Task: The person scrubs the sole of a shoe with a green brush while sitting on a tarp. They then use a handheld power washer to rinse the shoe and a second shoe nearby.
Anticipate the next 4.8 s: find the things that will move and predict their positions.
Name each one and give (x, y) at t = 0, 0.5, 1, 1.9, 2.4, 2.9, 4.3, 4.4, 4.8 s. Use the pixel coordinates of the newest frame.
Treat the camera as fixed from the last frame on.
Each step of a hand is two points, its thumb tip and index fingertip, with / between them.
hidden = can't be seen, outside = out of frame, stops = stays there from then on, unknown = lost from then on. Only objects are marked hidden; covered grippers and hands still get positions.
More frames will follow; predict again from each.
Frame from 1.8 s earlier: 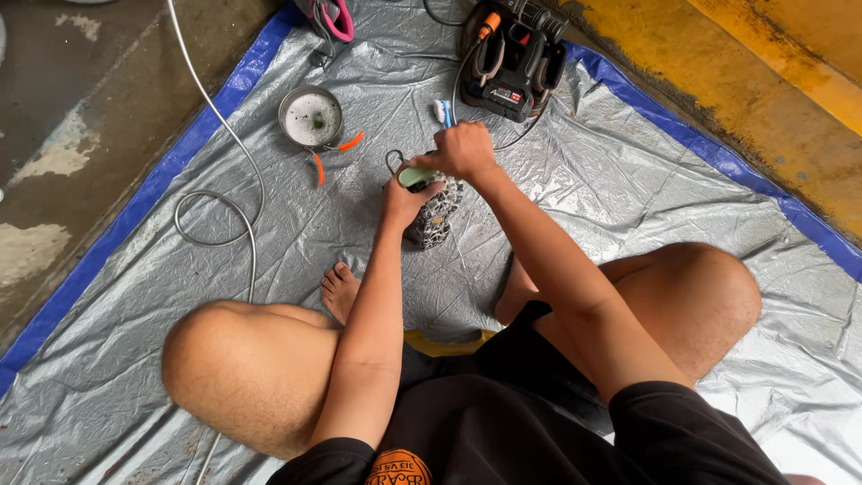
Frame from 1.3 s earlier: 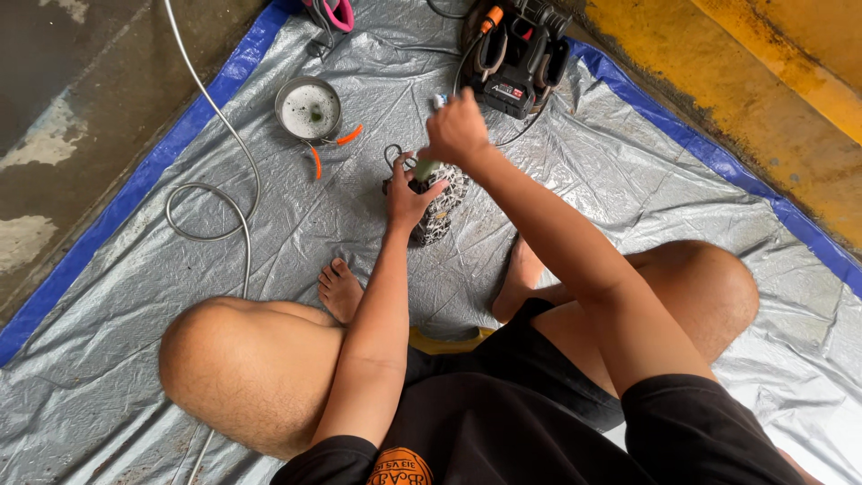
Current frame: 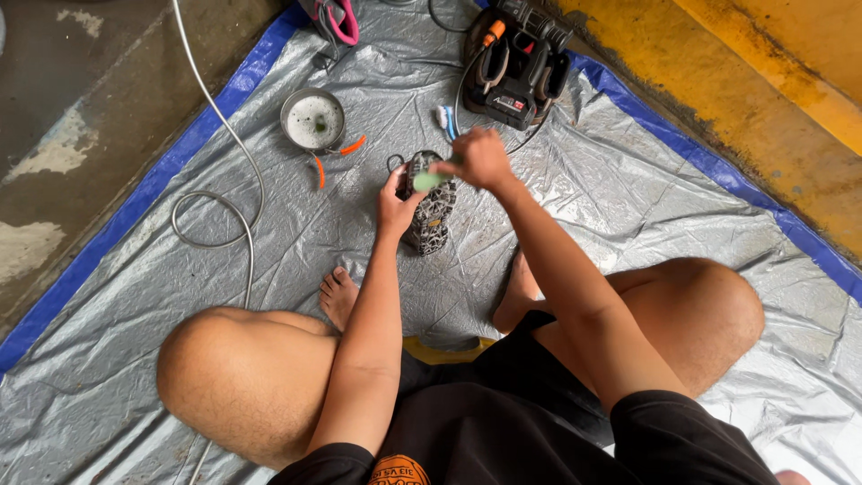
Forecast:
gray and pink hiking shoe: (430, 205) (425, 206) (425, 204) (416, 202) (413, 205) (414, 205) (408, 199) (408, 195) (379, 202)
green scrub brush: (434, 178) (435, 184) (434, 170) (433, 186) (421, 195) (417, 197) (471, 177) (464, 183) (456, 200)
left hand: (428, 186)/(412, 164) (421, 187)/(402, 164) (422, 187)/(403, 166) (405, 182)/(388, 166) (396, 182)/(387, 172) (395, 178)/(394, 173) (386, 170)/(385, 173) (380, 165)/(380, 170) (393, 163)/(372, 167)
right hand: (429, 171)/(459, 165) (431, 174)/(458, 174) (435, 165)/(460, 167) (435, 181)/(457, 187) (421, 193)/(444, 190) (412, 191)/(439, 184) (479, 168)/(451, 186) (475, 168)/(444, 188) (455, 198)/(457, 207)

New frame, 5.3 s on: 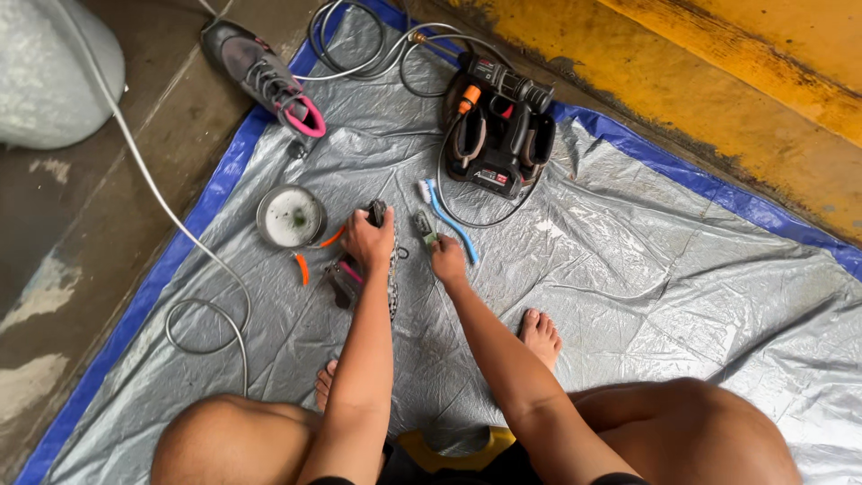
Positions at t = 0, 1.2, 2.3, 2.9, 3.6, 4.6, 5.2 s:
gray and pink hiking shoe: (366, 269) (356, 226) (356, 223) (349, 199) (366, 135) (401, 210) (402, 210)
green scrub brush: (427, 232) (442, 249) stops
cordless handheld power washer: (508, 129) (508, 129) (501, 61) (466, 88) (453, 68) (479, 159) (529, 154)
left hand: (390, 210)/(369, 215) (405, 212)/(383, 180) (392, 189)/(374, 153) (417, 164)/(411, 129) (401, 172)/(379, 134) (410, 234)/(399, 195) (416, 237)/(404, 208)
right hand: (434, 239)/(436, 236) (439, 168)/(442, 169) (483, 102)/(518, 70) (452, 108)/(464, 94) (429, 88)/(410, 65) (462, 171)/(440, 155) (497, 166)/(482, 150)

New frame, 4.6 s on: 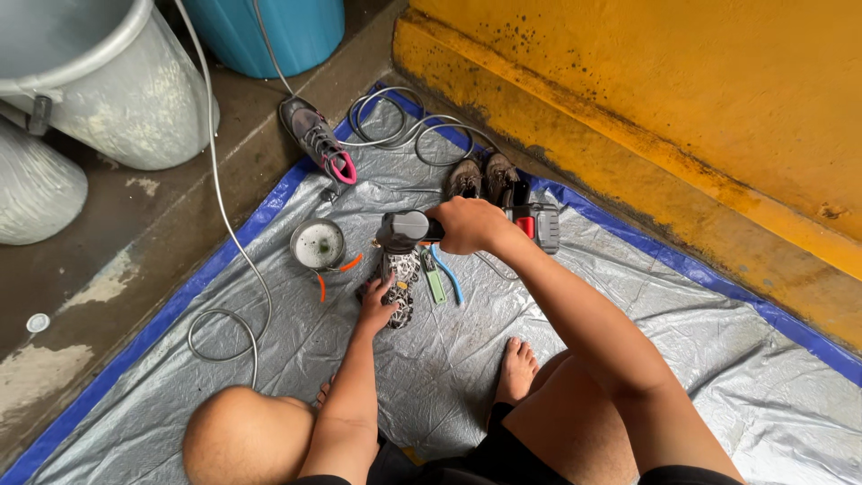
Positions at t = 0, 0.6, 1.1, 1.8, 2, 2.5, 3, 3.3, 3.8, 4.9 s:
cordless handheld power washer: (461, 226) (498, 229) (500, 233) (491, 237) (485, 241) (482, 246) (486, 248) (491, 249) (495, 229) (489, 235)
left hand: (400, 306)/(395, 271) (404, 309)/(397, 283) (403, 311)/(395, 284) (391, 300)/(372, 299) (383, 294)/(358, 308) (378, 300)/(375, 316) (379, 301)/(373, 308) (382, 301)/(373, 309) (383, 298)/(378, 307) (385, 285)/(365, 296)
right hand: (449, 244)/(434, 232) (476, 245)/(466, 233) (479, 251)/(469, 235) (470, 262)/(474, 240) (463, 271)/(467, 247) (461, 267)/(456, 250) (467, 268)/(462, 254) (472, 275)/(471, 253) (455, 249)/(464, 228) (454, 259)/(451, 232)

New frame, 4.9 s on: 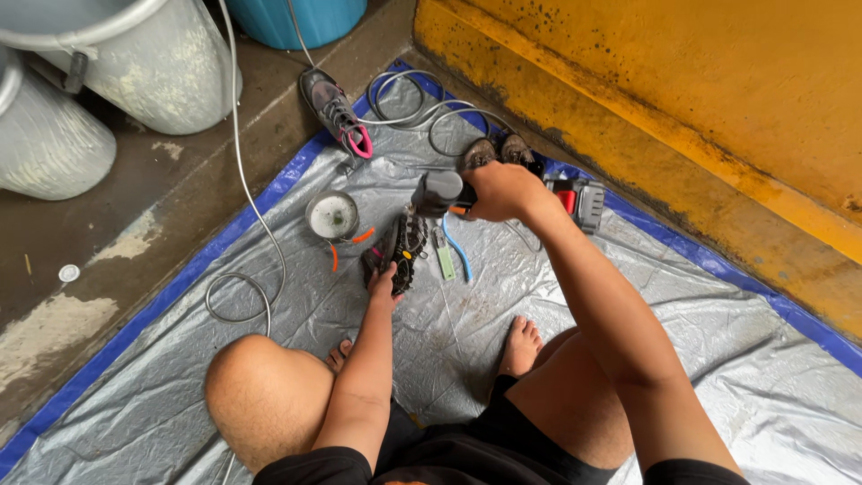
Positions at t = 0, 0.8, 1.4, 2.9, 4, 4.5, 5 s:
gray and pink hiking shoe: (399, 252) (398, 251) (389, 248) (388, 244) (409, 252) (417, 268) (410, 236)
left hand: (395, 254)/(375, 265) (391, 263)/(372, 262) (391, 264)/(358, 251) (393, 259)/(376, 252) (428, 291)/(401, 267) (408, 289)/(410, 269) (397, 267)/(400, 245)
right hand: (465, 220)/(464, 195) (481, 222)/(477, 197) (470, 231)/(470, 209) (476, 218)/(483, 196) (478, 231)/(476, 208) (483, 232)/(481, 210) (476, 222)/(480, 202)

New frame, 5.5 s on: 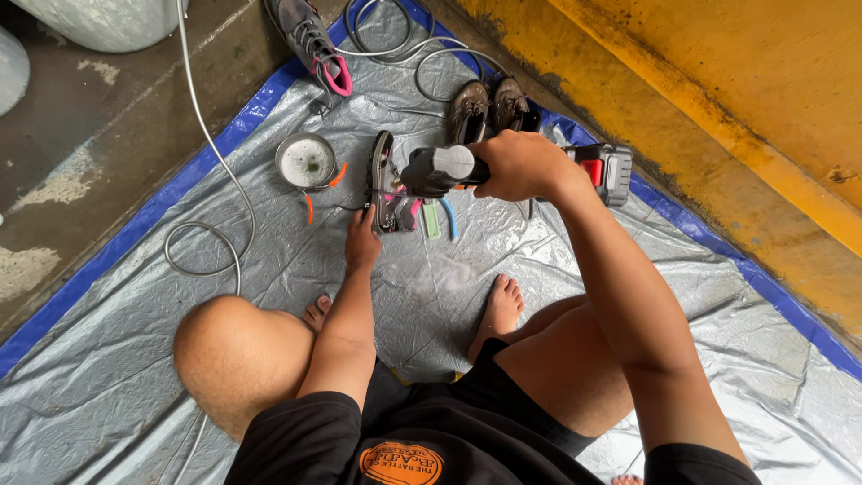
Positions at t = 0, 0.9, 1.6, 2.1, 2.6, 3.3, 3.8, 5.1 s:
gray and pink hiking shoe: (391, 186) (383, 182) (395, 198) (396, 195) (396, 195) (393, 196) (382, 138) (366, 141)
cordless handheld power washer: (509, 172) (522, 167) (512, 170) (525, 167) (530, 166) (520, 173) (490, 180) (469, 191)
left hand: (373, 232)/(372, 203) (409, 216)/(391, 186) (388, 205)/(378, 186) (395, 216)/(393, 195) (392, 174)/(387, 171) (390, 190)/(379, 186) (372, 168)/(375, 150) (368, 168)/(368, 160)
right hand: (473, 196)/(472, 166) (484, 188)/(485, 149) (476, 197)/(472, 159) (486, 194)/(485, 165) (491, 194)/(483, 163) (482, 198)/(474, 168) (463, 197)/(448, 165) (451, 201)/(426, 182)

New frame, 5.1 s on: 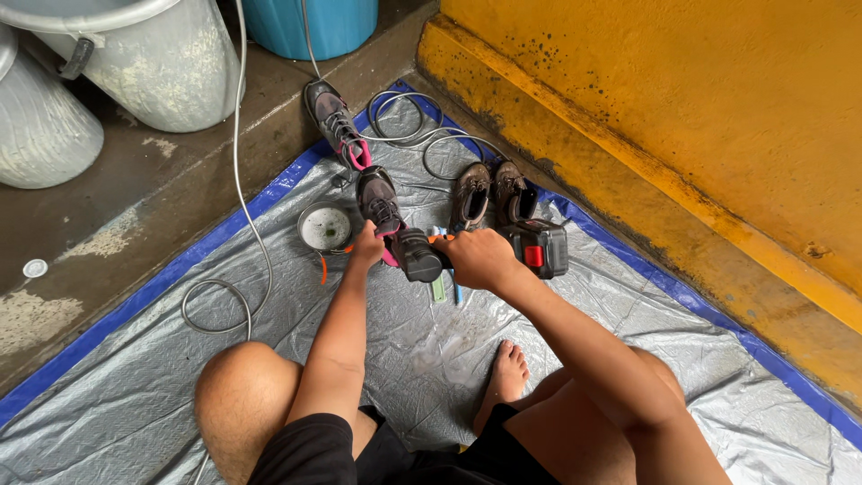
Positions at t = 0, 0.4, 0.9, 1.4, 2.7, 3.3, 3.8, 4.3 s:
cordless handheld power washer: (474, 253) (469, 251) (480, 248) (485, 238) (493, 235) stops
left hand: (381, 235)/(380, 229) (382, 236)/(379, 226) (386, 245)/(382, 235) (395, 235)/(380, 239) (393, 224)/(377, 205) stops
right hand: (458, 262)/(436, 245) (456, 263)/(432, 250) (461, 258)/(445, 238) (470, 251)/(468, 227) (480, 248)/(460, 237) (484, 247)/(474, 238) stops

